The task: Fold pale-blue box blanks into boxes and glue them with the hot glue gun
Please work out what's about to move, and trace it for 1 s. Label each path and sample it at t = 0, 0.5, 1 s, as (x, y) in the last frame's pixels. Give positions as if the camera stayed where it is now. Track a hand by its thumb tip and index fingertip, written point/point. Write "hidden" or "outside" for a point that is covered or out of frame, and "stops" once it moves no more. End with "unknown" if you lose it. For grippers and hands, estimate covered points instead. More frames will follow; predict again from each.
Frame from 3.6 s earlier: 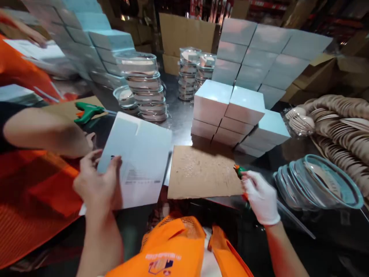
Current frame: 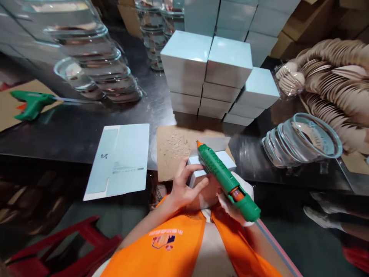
pale-blue box blank: (209, 175) (208, 175) (200, 178)
left hand: (205, 178)/(202, 171) (201, 178)/(198, 170) (190, 172)/(187, 165)

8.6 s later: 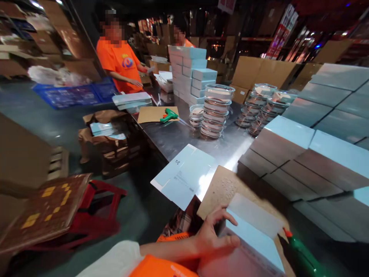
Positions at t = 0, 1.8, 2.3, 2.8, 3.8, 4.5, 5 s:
green hot glue gun: (306, 255) outside outside outside stops
pale-blue box blank: (248, 246) (242, 265) (257, 259) outside outside (343, 246) outside
left hand: (241, 248)/(235, 228) (245, 250)/(240, 237) (256, 258)/(249, 236) (250, 253)/(243, 214) (259, 254)/(255, 253) (203, 172)/(195, 161) (195, 163)/(178, 156)

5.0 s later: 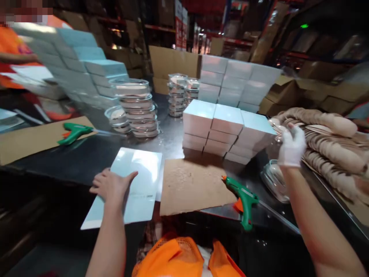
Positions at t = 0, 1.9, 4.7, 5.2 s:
green hot glue gun: (242, 196) (242, 196) (265, 215) (242, 194)
pale-blue box blank: (128, 185) (221, 225) (211, 212) (210, 214)
right hand: (281, 134)/(280, 128) (245, 225)/(241, 211) (251, 222)/(246, 219) (241, 196)/(246, 212)

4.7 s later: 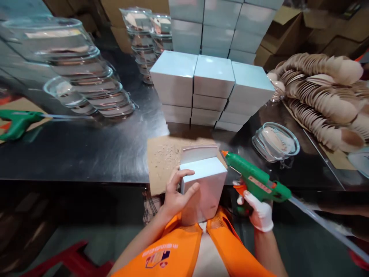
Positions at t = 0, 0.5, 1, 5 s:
green hot glue gun: (256, 180) (234, 162) (228, 152) (228, 152)
pale-blue box blank: (202, 185) (200, 187) (206, 195) (208, 176)
left hand: (196, 182)/(192, 176) (192, 180)/(189, 174) (196, 183)/(188, 169) (191, 193)/(185, 175)
right hand: (242, 187)/(238, 184) (234, 163)/(238, 176) (224, 168)/(217, 163) (224, 168)/(230, 157)

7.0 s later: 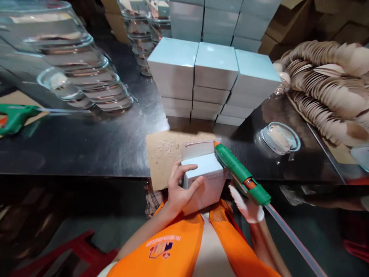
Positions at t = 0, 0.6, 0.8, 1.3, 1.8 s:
green hot glue gun: (240, 174) (234, 156) (231, 157) (232, 151) (232, 151)
pale-blue box blank: (203, 178) (198, 182) (199, 181) (203, 192) (205, 190)
left hand: (201, 176)/(196, 169) (189, 173)/(185, 168) (190, 174)/(185, 168) (190, 174)/(178, 156) (195, 174)/(194, 174)
right hand: (228, 184)/(232, 185) (233, 155)/(226, 163) (235, 158)/(237, 169) (241, 173)/(217, 163) (229, 182)/(217, 159)

